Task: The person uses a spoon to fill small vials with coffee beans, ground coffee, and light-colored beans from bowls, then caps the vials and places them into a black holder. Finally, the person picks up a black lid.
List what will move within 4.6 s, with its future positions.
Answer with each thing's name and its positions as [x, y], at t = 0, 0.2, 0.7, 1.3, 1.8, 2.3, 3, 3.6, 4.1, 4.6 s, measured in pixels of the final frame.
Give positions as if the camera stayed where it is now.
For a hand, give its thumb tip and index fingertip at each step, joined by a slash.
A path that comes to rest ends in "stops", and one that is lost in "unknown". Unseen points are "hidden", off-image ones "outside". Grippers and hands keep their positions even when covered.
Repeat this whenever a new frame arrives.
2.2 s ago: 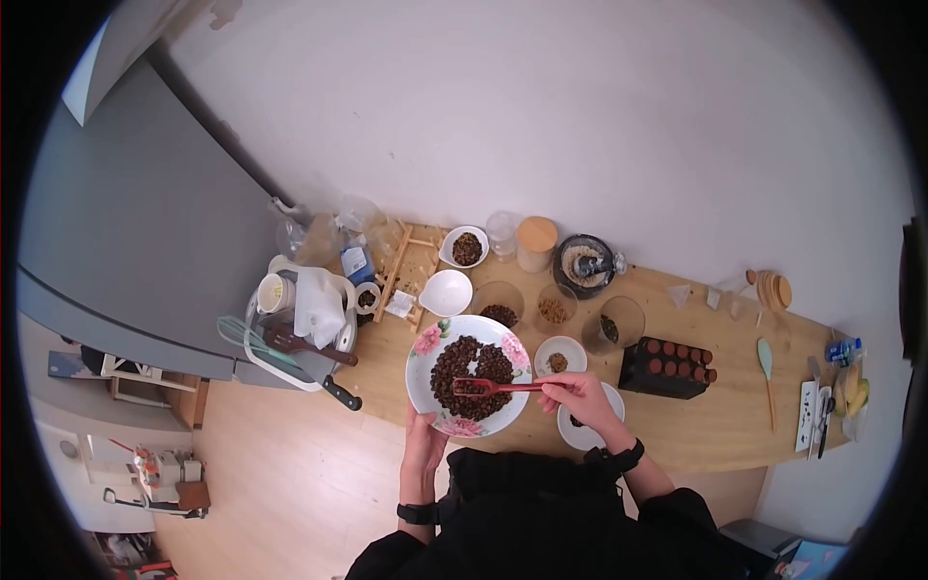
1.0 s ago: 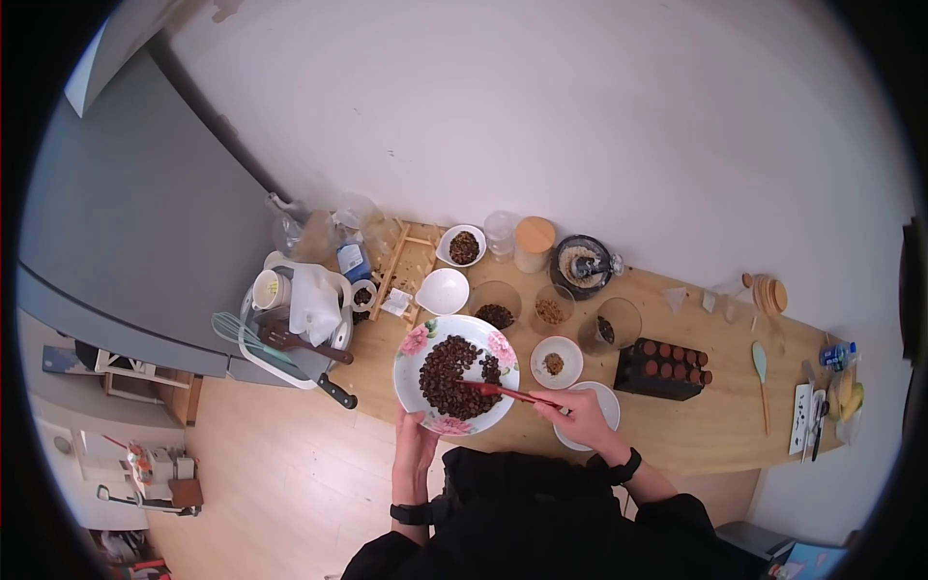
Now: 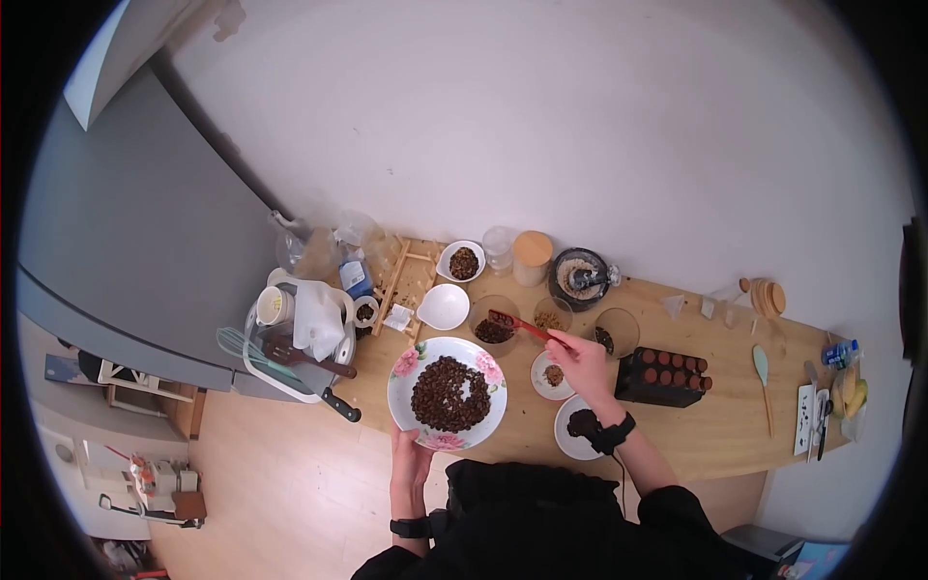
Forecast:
red long-handled spoon: [531, 329] [523, 328] [515, 410] [492, 408] [522, 351] [499, 356] [502, 388] [510, 416] [502, 403] [527, 334]
right hand: [552, 344]/[549, 332] [541, 352]/[539, 335] [542, 424]/[537, 409] [535, 408]/[523, 403] [556, 364]/[548, 355] [534, 375]/[529, 357] [544, 415]/[537, 399] [538, 430]/[534, 416] [542, 408]/[531, 400] [547, 348]/[544, 339]

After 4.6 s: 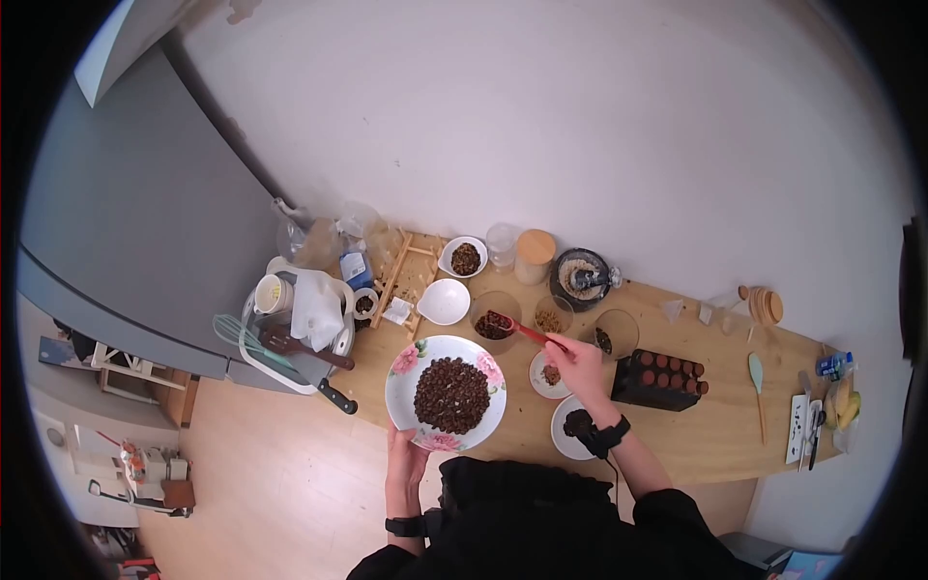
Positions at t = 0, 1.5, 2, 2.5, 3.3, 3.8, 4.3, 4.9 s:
white floral bowl of coffee beans: [445, 393] [464, 395] [463, 389] [462, 387] [447, 389] [445, 387] [453, 393] [462, 389]
red long-handled spoon: [529, 331] [526, 384] [495, 421] [510, 388] [526, 325] [508, 390] [517, 383] [492, 409]
right hand: [549, 345]/[545, 336] [557, 407]/[552, 392] [531, 424]/[521, 418] [551, 396]/[540, 387] [546, 348]/[543, 333] [548, 415]/[542, 401] [547, 406]/[542, 394] [530, 412]/[519, 405]

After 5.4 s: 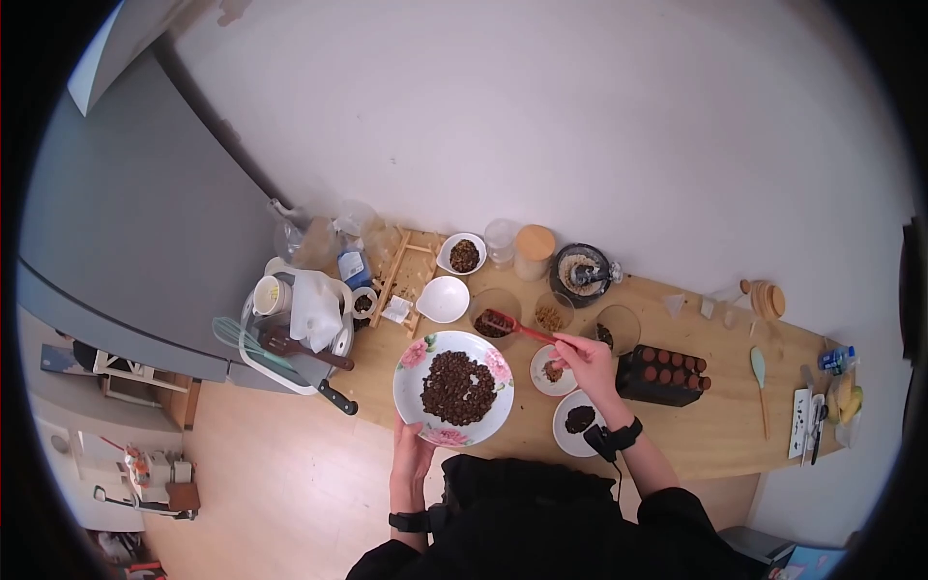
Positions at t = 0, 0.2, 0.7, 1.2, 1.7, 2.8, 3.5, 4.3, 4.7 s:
red long-handled spoon: [526, 329] [526, 324] [509, 381] [514, 399] [491, 412] [498, 371] [515, 385] [499, 415] [504, 391]
right hand: [557, 345]/[551, 338] [545, 340]/[543, 324] [542, 401]/[536, 385] [546, 417]/[540, 403] [528, 416]/[517, 411] [530, 395]/[524, 379] [554, 406]/[546, 395] [530, 417]/[520, 412] [545, 394]/[534, 388]

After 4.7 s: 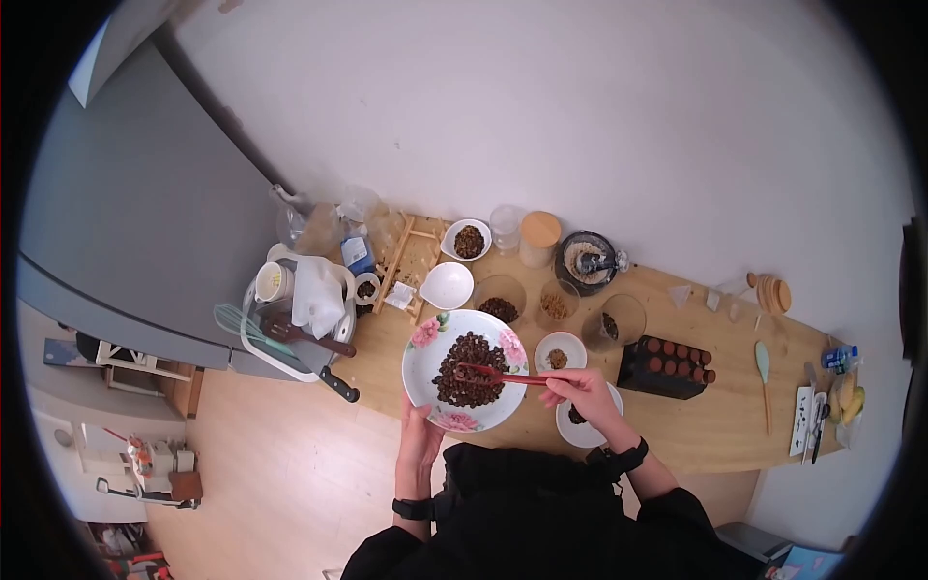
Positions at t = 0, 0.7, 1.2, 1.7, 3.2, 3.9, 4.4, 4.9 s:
white floral bowl of coffee beans: [465, 370] [460, 375] [464, 378] [462, 375] [448, 375] [459, 375] stops
red long-handled spoon: [509, 378] [532, 311] [516, 356] [529, 373] [532, 312] [519, 350] [512, 401] [497, 391]
right hand: [551, 382]/[540, 376] [551, 327]/[548, 311] [545, 381]/[541, 365] [560, 395]/[554, 379] [550, 333]/[547, 316] [555, 380]/[549, 363] [537, 412]/[530, 401] [539, 393]/[526, 387]

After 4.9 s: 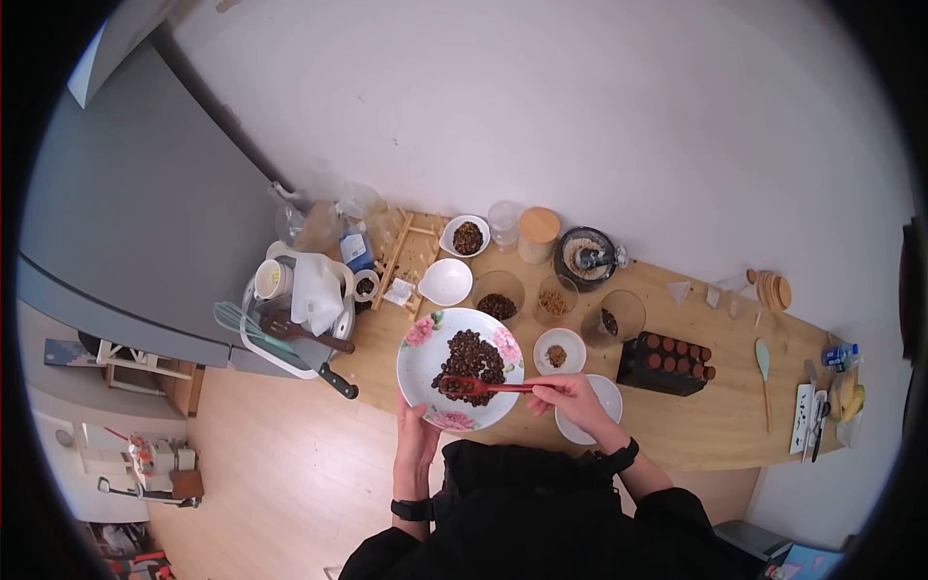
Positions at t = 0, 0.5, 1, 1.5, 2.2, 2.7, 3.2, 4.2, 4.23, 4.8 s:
white floral bowl of coffee beans: [460, 368] [441, 371] [454, 372] [453, 374] [459, 370] [454, 370] [451, 372] [461, 379] stops
red long-handled spoon: [496, 387] [534, 307] [504, 352] [520, 363] [488, 406] [505, 385] [529, 310] [533, 361] [533, 366] [498, 410]
right hand: [537, 389]/[525, 383] [559, 324]/[555, 315] [537, 376]/[530, 361] [553, 387]/[548, 372] [525, 408]/[513, 403] [543, 388]/[531, 383] [551, 323]/[549, 310] [570, 378]/[563, 366] [569, 383]/[562, 371] [532, 416]/[521, 406]

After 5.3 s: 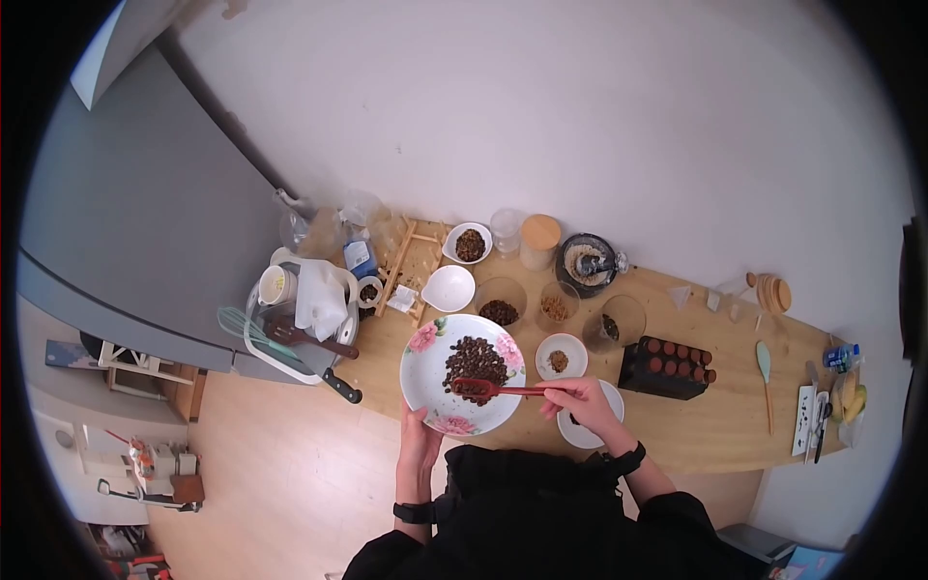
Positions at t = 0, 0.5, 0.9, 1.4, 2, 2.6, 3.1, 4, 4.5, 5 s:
white floral bowl of coffee beans: [463, 374] [448, 377] [446, 377] [462, 381] [453, 376] [459, 376] [466, 372] [450, 388] [449, 392] [470, 399]
red long-handled spoon: [508, 390] [535, 307] [540, 315] [521, 350] [516, 393] [493, 409] [505, 392] [536, 314] [552, 313] [564, 344]
left hand: [424, 406]/[418, 378] [413, 411]/[406, 382] [412, 410]/[410, 384] [417, 409]/[418, 384] [411, 404]/[407, 378] [420, 402]/[416, 380] [430, 406]/[430, 382] [417, 417]/[415, 393] [419, 421]/[420, 399] [436, 425]/[442, 404]
right hand: [547, 394]/[536, 389] [557, 320]/[553, 311] [571, 346]/[569, 330] [557, 375]/[550, 356] [554, 407]/[545, 393] [529, 415]/[517, 409] [545, 394]/[532, 390] [568, 325]/[561, 319] [576, 343]/[574, 326] [592, 374]/[592, 357]

